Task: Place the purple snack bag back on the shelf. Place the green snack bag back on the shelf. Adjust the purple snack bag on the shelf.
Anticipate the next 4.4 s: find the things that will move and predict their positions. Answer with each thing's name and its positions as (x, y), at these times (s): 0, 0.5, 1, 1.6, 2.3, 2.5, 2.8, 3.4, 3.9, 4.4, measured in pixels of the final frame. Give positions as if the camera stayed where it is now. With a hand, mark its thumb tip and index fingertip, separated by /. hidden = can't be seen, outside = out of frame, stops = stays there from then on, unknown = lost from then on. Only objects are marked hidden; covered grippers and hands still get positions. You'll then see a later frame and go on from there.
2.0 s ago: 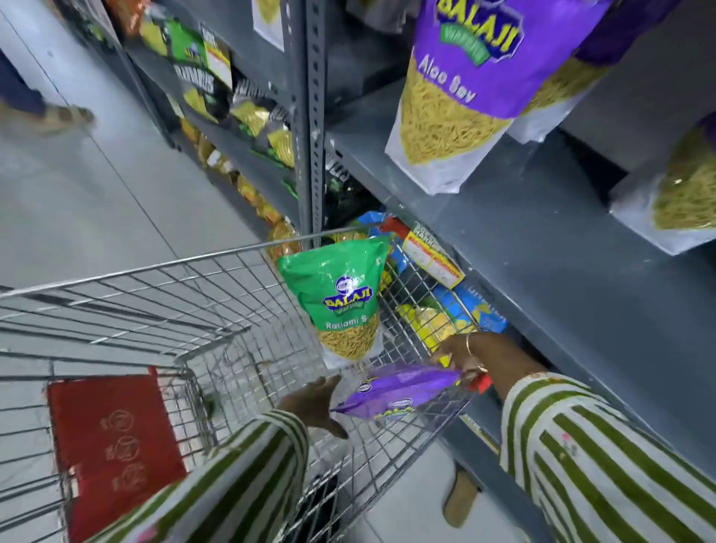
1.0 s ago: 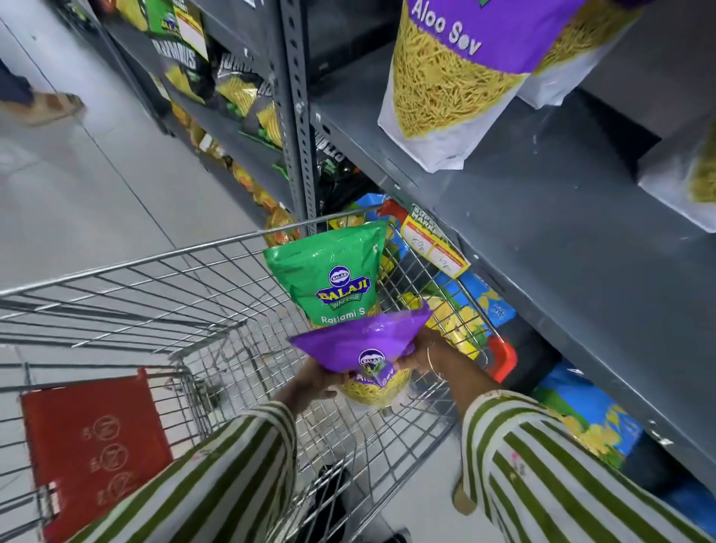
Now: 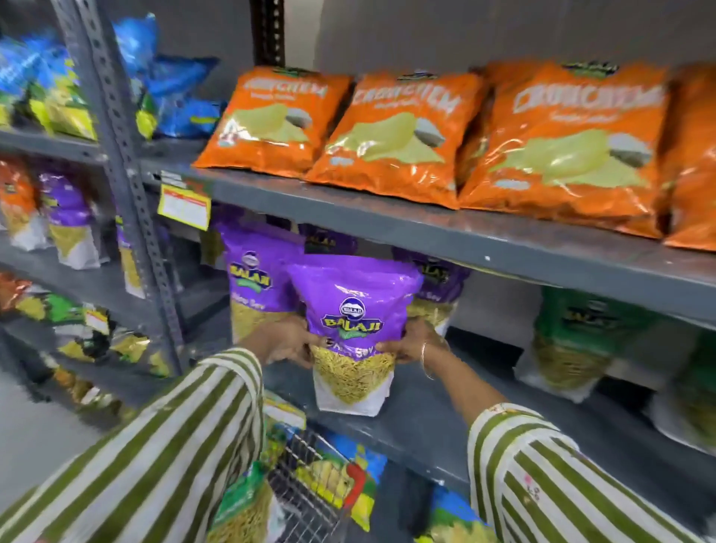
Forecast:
purple Balaji Aloo Sev bag: (352, 334) (433, 325) (535, 356) stops
green Balaji Ratlami Sev bag: (244, 506) (244, 506) (244, 506) (241, 494) (251, 439) (301, 409) (426, 390) (625, 408) (644, 407) (666, 411)
left hand: (331, 347)/(331, 341) (402, 347)/(401, 342) (254, 415)/(252, 430) (220, 527)/(217, 513) (230, 505)/(224, 482) (279, 493)/(279, 462) (431, 461)/(419, 432) (603, 445)/(585, 418) (621, 448)/(600, 414) (429, 422)/(418, 433)
right hand: (381, 351)/(386, 337) (443, 360)/(451, 354) (321, 436)/(328, 442) (256, 511)/(262, 478) (262, 489)/(276, 451) (318, 476)/(329, 436) (465, 464)/(473, 422) (642, 464)/(658, 441) (654, 468)/(656, 457) (492, 432)/(503, 418)

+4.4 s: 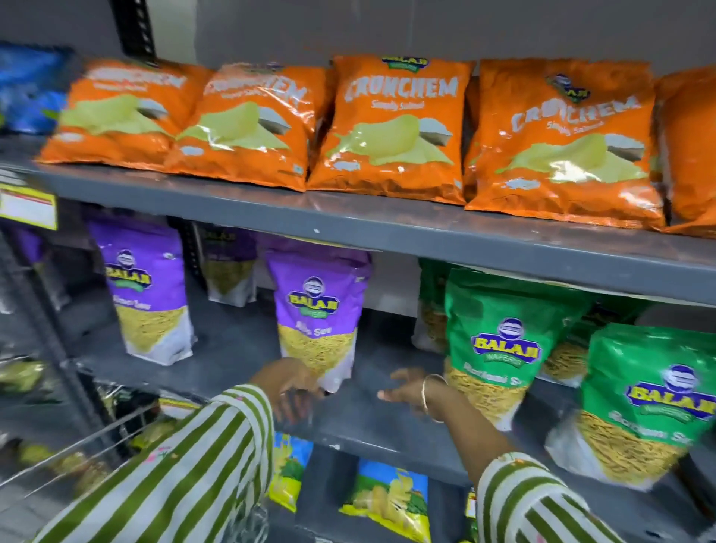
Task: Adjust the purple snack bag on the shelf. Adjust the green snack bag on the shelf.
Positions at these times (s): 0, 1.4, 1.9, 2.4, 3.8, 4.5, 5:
purple Balaji Aloo Sev bag: (317, 313) (249, 308) (259, 310) (267, 314) stops
green Balaji Ratlami Sev bag: (503, 349) (503, 349) (503, 349) (503, 349) (463, 362) (474, 358) (476, 363)
left hand: (318, 392)/(309, 405) (258, 365)/(255, 343) (258, 363)/(256, 342) (241, 384)/(233, 366) (446, 409)/(426, 384) (448, 417)/(435, 388) (437, 445)/(411, 415)
right hand: (372, 392)/(388, 379) (278, 370)/(304, 341) (276, 369)/(304, 341) (304, 377)/(343, 353) (521, 299)/(533, 296) (470, 420)/(487, 392) (506, 449)/(521, 438)

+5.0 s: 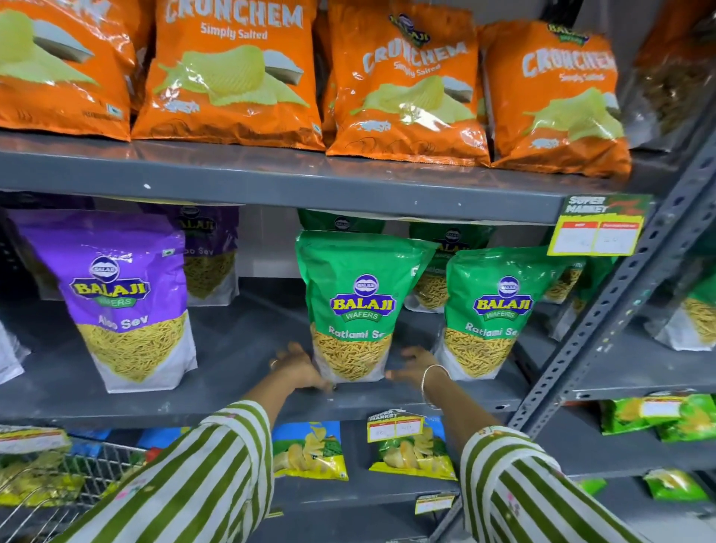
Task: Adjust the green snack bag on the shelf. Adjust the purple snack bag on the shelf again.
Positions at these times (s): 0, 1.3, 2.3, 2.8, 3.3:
purple Balaji Aloo Sev bag: (117, 300) (117, 300) (137, 298) stops
purple Balaji Aloo Sev bag: (9, 353) (9, 353) (9, 353) (9, 353) outside

